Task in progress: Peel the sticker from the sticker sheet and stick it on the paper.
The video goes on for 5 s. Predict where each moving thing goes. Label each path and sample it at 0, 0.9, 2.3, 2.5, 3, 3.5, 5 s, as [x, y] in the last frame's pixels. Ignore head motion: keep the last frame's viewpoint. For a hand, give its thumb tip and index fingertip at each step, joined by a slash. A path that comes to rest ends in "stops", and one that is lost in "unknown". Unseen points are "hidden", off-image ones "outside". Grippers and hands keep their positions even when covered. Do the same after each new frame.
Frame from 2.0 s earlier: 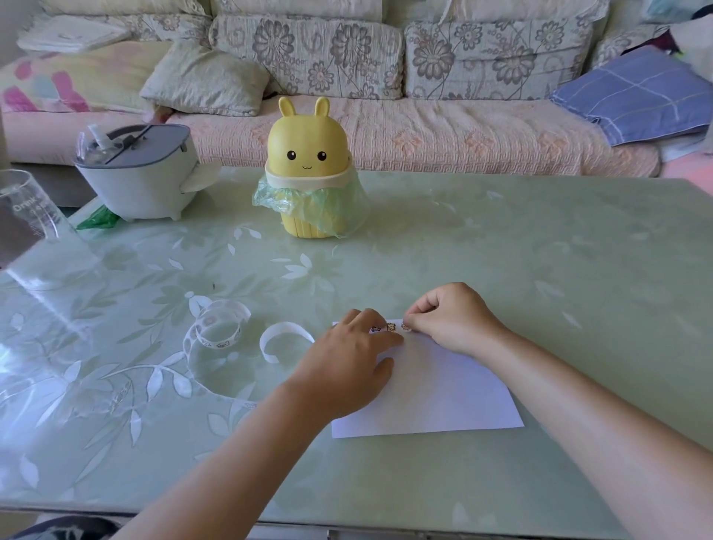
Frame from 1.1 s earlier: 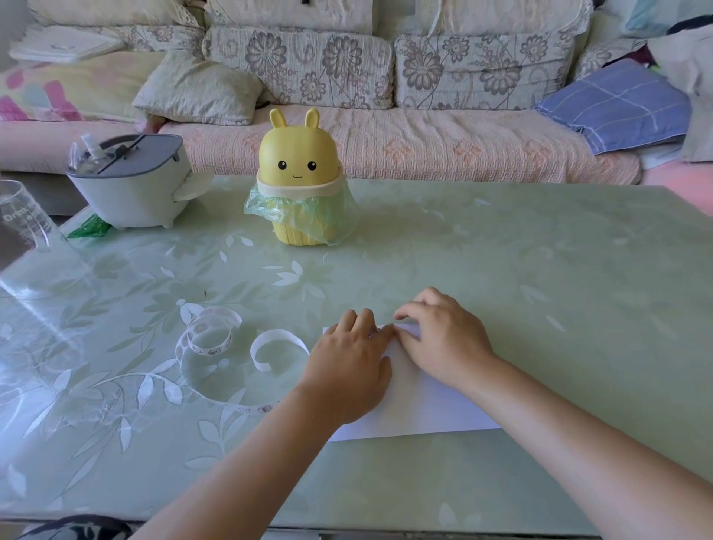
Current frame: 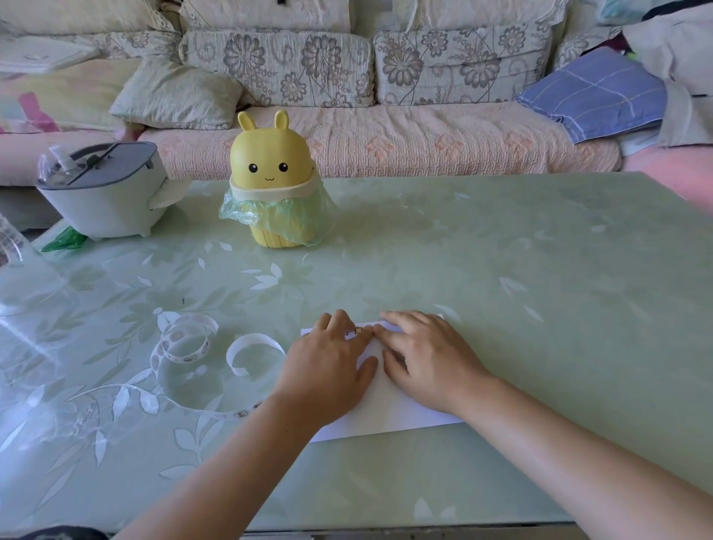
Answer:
curled white sticker strip: [194, 361] [194, 361] [153, 365] [148, 368] [146, 363] [188, 359] [188, 359]
small round cartoon sticker: hidden hidden hidden [263, 338] [308, 310] [390, 318] [387, 327]
left hand: [373, 356]/[369, 336] [301, 351]/[268, 349] [261, 322]/[273, 341] [261, 327]/[272, 345] [259, 310]/[245, 337] [355, 340]/[366, 327] [368, 352]/[378, 328]
right hand: [389, 353]/[378, 341] [309, 332]/[298, 331] [277, 332]/[268, 327] [273, 332]/[269, 335] [313, 307]/[315, 310] [394, 313]/[393, 317] [391, 317]/[403, 308]

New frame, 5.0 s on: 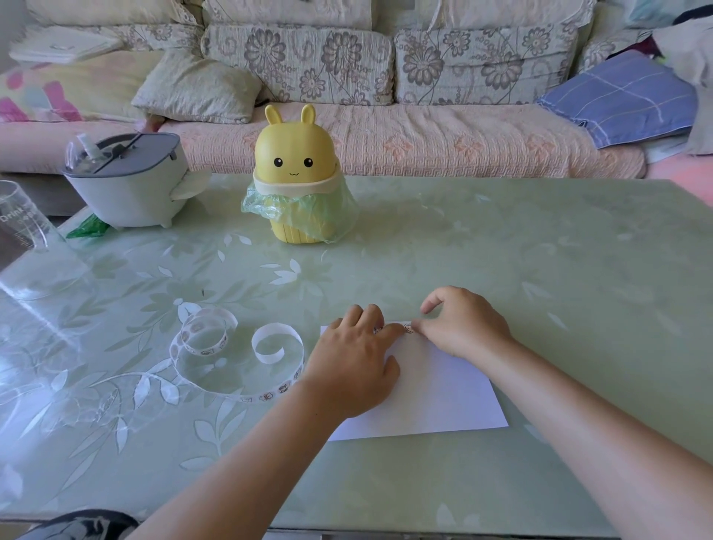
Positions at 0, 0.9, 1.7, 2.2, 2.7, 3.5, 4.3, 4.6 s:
curled white sticker strip: [228, 354] [228, 354] [228, 354] [186, 344] [204, 342] [220, 347] stops
small round cartoon sticker: hidden hidden hidden hidden hidden [304, 324] [348, 314] [380, 308]
left hand: [390, 353]/[398, 328] [399, 354]/[405, 342] [322, 319]/[312, 301] [298, 341]/[302, 337] [306, 333]/[315, 308] [300, 313]/[311, 326] [277, 297]/[263, 312] [364, 334]/[369, 324]
right hand: [412, 318]/[425, 309] [433, 353]/[418, 333] [389, 325]/[376, 321] [338, 335]/[326, 335] [318, 315]/[324, 304] [309, 323]/[308, 317] [348, 310]/[352, 313] [380, 306]/[384, 309]

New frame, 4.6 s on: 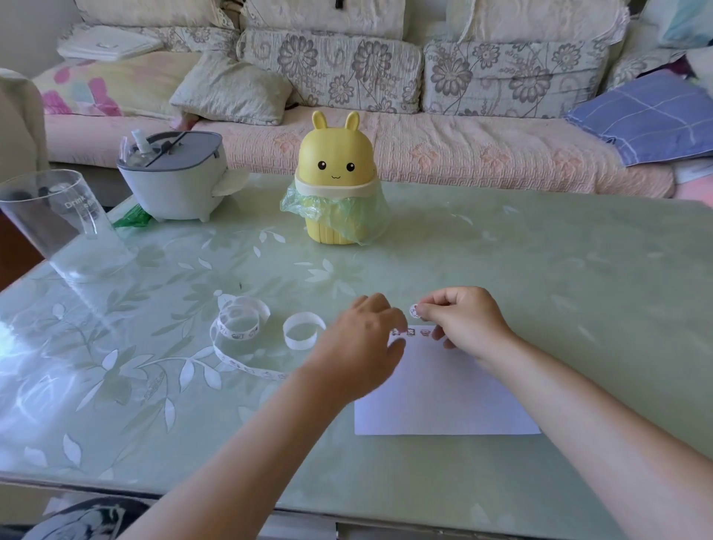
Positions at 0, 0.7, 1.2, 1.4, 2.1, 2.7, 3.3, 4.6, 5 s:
curled white sticker strip: [252, 336] [252, 336] [252, 336] [252, 336] [252, 336] [252, 336] [252, 336] [256, 325] [272, 324]
small round cartoon sticker: [416, 311] [461, 331] stops
left hand: [401, 335]/[405, 325] [429, 362]/[433, 341] [432, 359]/[444, 337] [432, 359]/[447, 333] [454, 356]/[452, 327] [455, 359]/[457, 340] [442, 351]/[442, 340] [339, 319]/[344, 311] [343, 327]/[356, 310]
right hand: [415, 309]/[419, 311] [462, 326]/[461, 331] [461, 328]/[456, 333] [464, 328]/[456, 335] [470, 342]/[458, 332] [478, 353]/[460, 344] [476, 354]/[457, 342] [359, 307]/[352, 315] [360, 308]/[362, 300]

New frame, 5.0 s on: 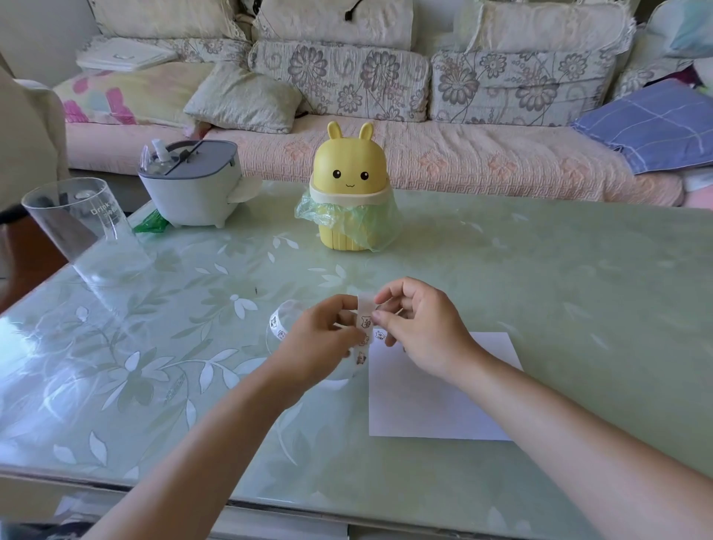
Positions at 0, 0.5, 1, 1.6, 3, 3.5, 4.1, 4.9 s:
curled white sticker strip: [285, 328] [334, 366] [333, 367] [283, 334] stops
small round cartoon sticker: [365, 322] [363, 321] [356, 327] [402, 311] [491, 338] [495, 338] hidden hidden
left hand: [360, 331]/[372, 316] [352, 310]/[360, 327] [350, 317]/[357, 330] [367, 298]/[352, 310] [458, 361]/[469, 347] [463, 358]/[469, 343] [479, 365]/[469, 337] [472, 368]/[459, 320]
right hand: [376, 313]/[378, 305] [364, 322]/[364, 317] [363, 324]/[364, 327] [401, 309]/[404, 306] [485, 334]/[484, 340] [482, 330]/[496, 327] [496, 369]/[481, 331] [485, 366]/[468, 316]

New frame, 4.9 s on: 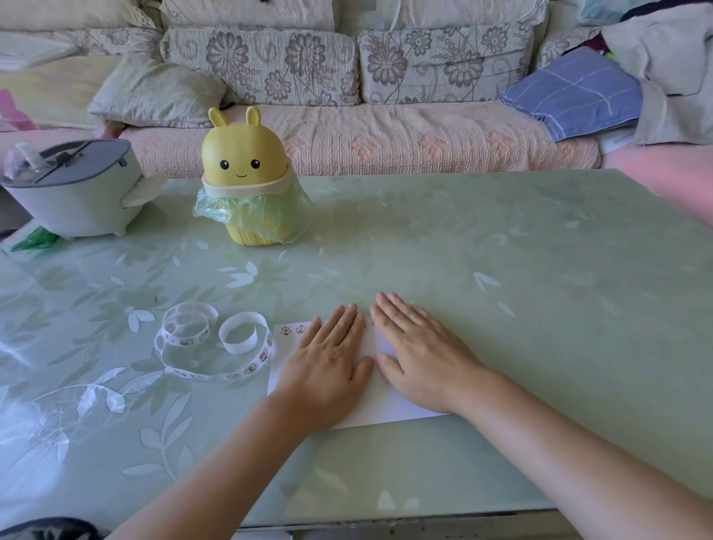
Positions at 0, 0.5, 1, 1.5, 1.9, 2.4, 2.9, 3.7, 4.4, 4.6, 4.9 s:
curled white sticker strip: [212, 341] [212, 341] [212, 341] [212, 341] [211, 323] [273, 324] [274, 322] [263, 345] [254, 357] [253, 359] [260, 352]
small round cartoon sticker: hidden hidden hidden hidden hidden hidden hidden hidden [233, 333] [232, 335] [265, 319]
left hand: [367, 353]/[364, 305] [318, 355]/[297, 305] [313, 356]/[297, 306] [267, 332]/[259, 317] [241, 350]/[227, 352] [234, 330]/[233, 312] [233, 340]/[231, 334] [234, 315]/[240, 322] [228, 325]/[229, 338] [227, 327]/[231, 340] [235, 311]/[227, 333]
right hand: [379, 350]/[374, 300] [358, 351]/[374, 301] [349, 343]/[368, 298] [313, 329]/[307, 322] [266, 335]/[253, 333] [249, 305]/[252, 297] [250, 305]/[248, 293] [239, 316]/[244, 306] [240, 330]/[228, 327] [234, 335]/[232, 334] [264, 315]/[265, 320]

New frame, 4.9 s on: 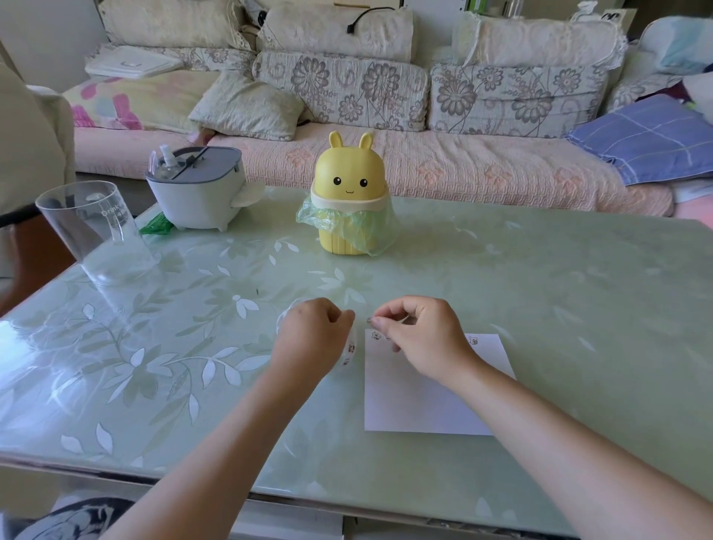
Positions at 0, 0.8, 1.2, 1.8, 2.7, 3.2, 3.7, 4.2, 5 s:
curled white sticker strip: [346, 352] [318, 332] [318, 332] [318, 332] [318, 332] [318, 332] [318, 332] [318, 332] [294, 314]
small round cartoon sticker: [372, 322] [490, 333] [489, 342] stops
left hand: [343, 311]/[333, 329] [467, 361]/[473, 338] [480, 372]/[477, 349] [481, 370]/[482, 343] [491, 365]/[484, 336] [498, 377]/[481, 354] [472, 369]/[460, 333] [449, 355]/[428, 312] [350, 318]/[350, 320]
right hand: [373, 318]/[376, 322] [494, 332]/[495, 335] [495, 337]/[496, 343] [491, 336]/[492, 341] [511, 367]/[495, 356] [515, 366]/[492, 351] [480, 375]/[476, 332] [460, 357]/[459, 315] [383, 317]/[374, 325]

